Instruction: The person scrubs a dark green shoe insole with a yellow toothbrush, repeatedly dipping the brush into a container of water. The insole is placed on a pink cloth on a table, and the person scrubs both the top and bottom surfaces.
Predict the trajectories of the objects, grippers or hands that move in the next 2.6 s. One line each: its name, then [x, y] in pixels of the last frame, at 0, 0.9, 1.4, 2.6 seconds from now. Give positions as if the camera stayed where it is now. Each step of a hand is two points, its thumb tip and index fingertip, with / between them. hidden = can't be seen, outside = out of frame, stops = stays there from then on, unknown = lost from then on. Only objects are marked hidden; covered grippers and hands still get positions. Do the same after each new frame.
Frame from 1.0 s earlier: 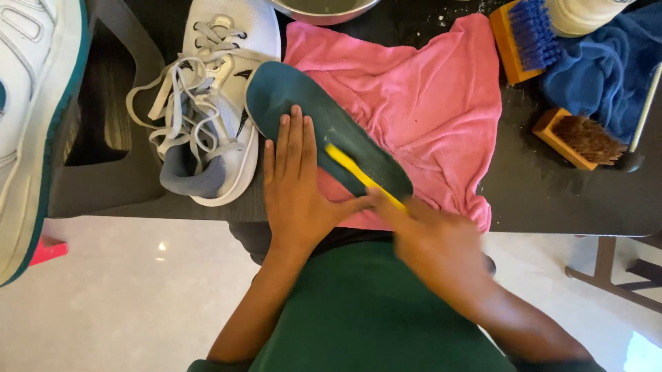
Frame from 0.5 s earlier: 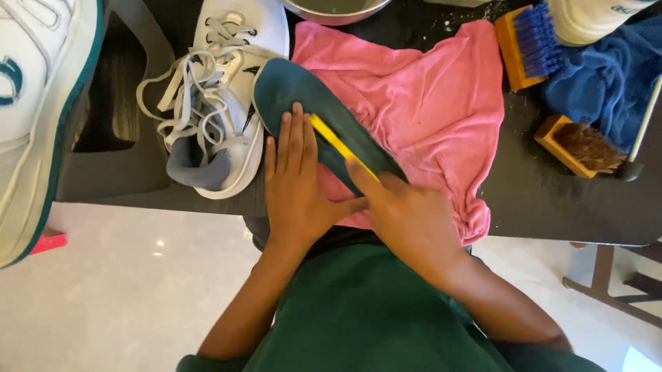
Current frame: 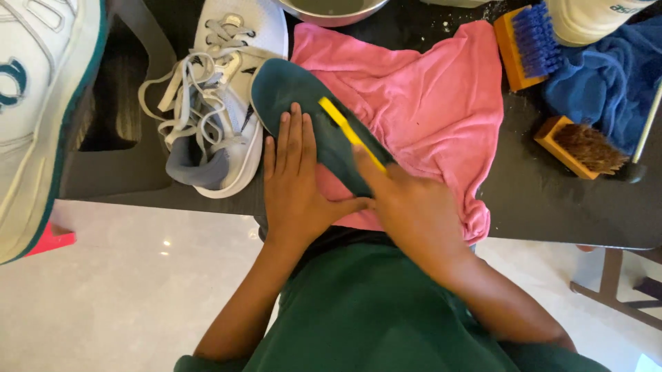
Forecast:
yellow toothbrush: [354, 136] [376, 157] [378, 196] [346, 160]
left hand: [377, 204]/[303, 116] [381, 208]/[326, 117] [380, 209]/[311, 118] [377, 208]/[303, 117]
right hand: [369, 198]/[362, 153] [416, 215]/[394, 178] [441, 254]/[405, 228] [401, 222]/[363, 181]

